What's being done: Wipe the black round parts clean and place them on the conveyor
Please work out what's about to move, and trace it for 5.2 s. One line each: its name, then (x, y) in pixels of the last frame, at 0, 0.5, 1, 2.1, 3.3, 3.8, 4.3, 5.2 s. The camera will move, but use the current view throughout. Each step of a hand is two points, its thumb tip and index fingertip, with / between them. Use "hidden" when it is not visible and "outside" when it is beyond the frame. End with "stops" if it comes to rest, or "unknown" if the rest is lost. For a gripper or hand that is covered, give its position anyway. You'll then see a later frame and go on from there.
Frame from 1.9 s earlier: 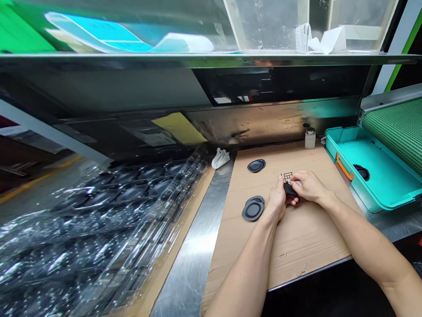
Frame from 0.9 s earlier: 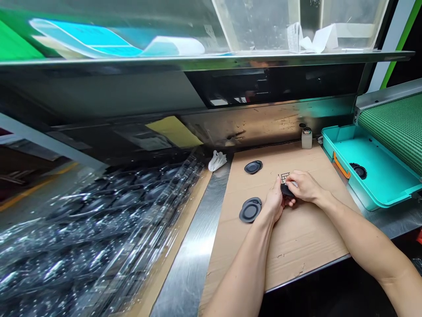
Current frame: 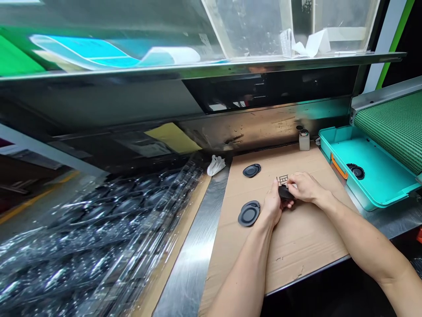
black round part: (285, 193) (274, 189) (275, 185) (287, 195) hidden hidden (247, 214) (247, 214)
black round part: hidden hidden hidden hidden outside outside (313, 156) (273, 182)
cream half-round sponge pad: hidden (298, 183) (295, 178) (296, 178) hidden hidden hidden (279, 182)
left hand: (277, 179)/(291, 187) (270, 182)/(287, 180) (285, 180)/(280, 176) (286, 186)/(285, 186) (376, 133)/(374, 124) outside (309, 152)/(310, 152) (273, 175)/(276, 168)
right hand: (289, 184)/(287, 186) (303, 172)/(304, 172) (291, 183)/(294, 176) (292, 183)/(295, 176) unknown

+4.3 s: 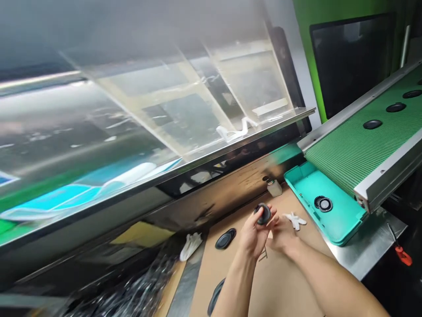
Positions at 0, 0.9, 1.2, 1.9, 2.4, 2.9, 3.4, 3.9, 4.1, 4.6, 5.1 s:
black round part: (262, 214) (240, 248) (246, 246) (243, 248) (243, 246) (245, 248) (239, 251) (249, 256) stops
cream half-round sponge pad: hidden (250, 243) (256, 230) (258, 228) (257, 241) (260, 228) (265, 234) (260, 234) stops
left hand: (264, 207)/(266, 205) (242, 239)/(246, 228) (244, 238)/(251, 229) (237, 239)/(244, 234) (237, 240)/(245, 234) (243, 237)/(252, 231) (236, 244)/(245, 235) (244, 239)/(262, 244) (245, 239)/(262, 244) (245, 237)/(259, 245) (243, 242)/(260, 241)
right hand: (266, 237)/(268, 228) (248, 251)/(250, 238) (253, 246)/(254, 237) (256, 232)/(256, 223) (256, 254)/(253, 248) (258, 241)/(255, 223) (260, 231)/(266, 223) (253, 239)/(255, 242) (256, 242)/(258, 245) (254, 244)/(259, 245) (260, 239)/(263, 241)

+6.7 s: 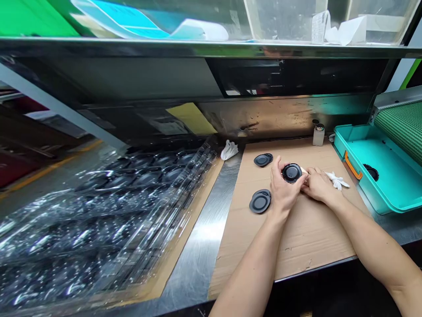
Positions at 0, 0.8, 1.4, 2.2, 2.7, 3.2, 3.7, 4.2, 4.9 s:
black round part: (291, 173) (256, 209) (263, 201) (246, 214) stops
black round part: (372, 173) (372, 173) (372, 173) (372, 173) (368, 181) (319, 167) (292, 172) (288, 175) (293, 176)
cream half-round sponge pad: (304, 173) (305, 174) (305, 175) (302, 175) (301, 174) (300, 173) (298, 171) (295, 170) (307, 167)
left hand: (305, 176)/(281, 156) (254, 197)/(250, 204) (271, 204)/(263, 193) (271, 203)/(267, 185) (368, 187)/(374, 180) (318, 161)/(323, 158) (289, 174)/(291, 163) (287, 169)/(291, 165) (285, 168)/(291, 163)

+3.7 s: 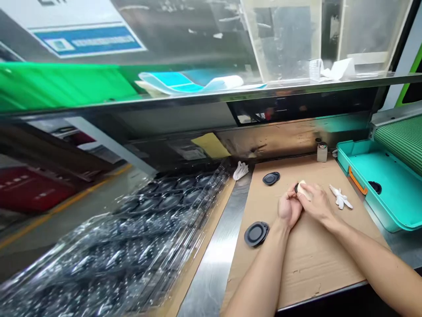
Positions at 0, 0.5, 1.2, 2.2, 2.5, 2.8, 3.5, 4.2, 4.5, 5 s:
black round part: (297, 189) (293, 192) (298, 193) (298, 190) (300, 194) (300, 193) (295, 198) (296, 194) (295, 193) (291, 197)
cream half-round sponge pad: (303, 188) (299, 188) (310, 184) (301, 198) (308, 195) (305, 185) (299, 193) (313, 183) (315, 184) (315, 204)
left hand: (294, 192)/(296, 180) (293, 187)/(296, 182) (291, 186)/(296, 180) (294, 186)/(300, 184) (294, 187)/(302, 185) (293, 188)/(301, 183) (293, 189)/(301, 184) (289, 190)/(296, 183) (286, 183)/(298, 183) (281, 188)/(298, 189)
right hand: (300, 194)/(299, 185) (298, 197)/(294, 189) (307, 188)/(309, 175) (302, 195)/(298, 190) (308, 193)/(304, 190) (305, 188)/(305, 180) (303, 192)/(302, 183) (314, 183)/(313, 177) (317, 184)/(315, 175) (329, 185)/(332, 189)

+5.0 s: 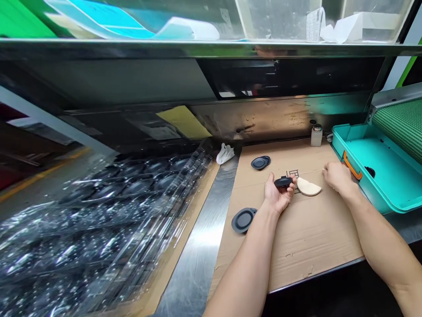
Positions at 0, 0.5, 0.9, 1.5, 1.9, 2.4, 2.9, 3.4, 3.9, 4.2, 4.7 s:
black round part: (284, 182) (296, 188) (298, 190) (300, 192) (301, 189) (301, 188) (295, 184) (295, 185) (297, 187) stops
left hand: (273, 173)/(292, 174) (288, 169)/(302, 184) (294, 170)/(303, 189) (295, 171)/(304, 189) (296, 170)/(307, 182) (294, 168)/(309, 181) (288, 169)/(302, 174) (288, 167)/(300, 183) (291, 170)/(302, 187) stops
right hand: (324, 171)/(326, 175) (298, 180)/(297, 183) (299, 181)/(299, 185) (304, 182)/(305, 187) (319, 144)/(319, 144) (323, 124)/(322, 125) (321, 117)/(322, 120) (298, 179)/(296, 179) (301, 179)/(301, 181) stops

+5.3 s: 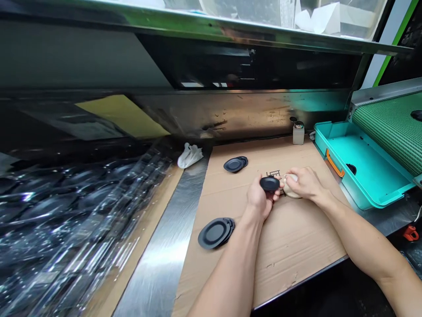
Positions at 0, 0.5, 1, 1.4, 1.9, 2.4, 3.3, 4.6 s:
black round part: (270, 184) (263, 181) (274, 173) (275, 179) (274, 184) (272, 179) (265, 175) (242, 162)
cream half-round sponge pad: (291, 190) (290, 187) (272, 179) (289, 166) (278, 177) (280, 178) hidden (278, 188)
left hand: (263, 174)/(278, 178) (256, 176)/(271, 173) (264, 170)/(281, 166) (266, 173)/(277, 168) (268, 172)/(281, 170) (265, 171)/(277, 168) (278, 175)/(253, 157) (253, 164)/(240, 167)
right hand: (289, 176)/(287, 177) (286, 194)/(285, 183) (272, 185)/(270, 177) (285, 175)/(285, 170) (278, 182)/(276, 172) (281, 178)/(278, 172) (280, 182)/(277, 173) (298, 172)/(297, 173)

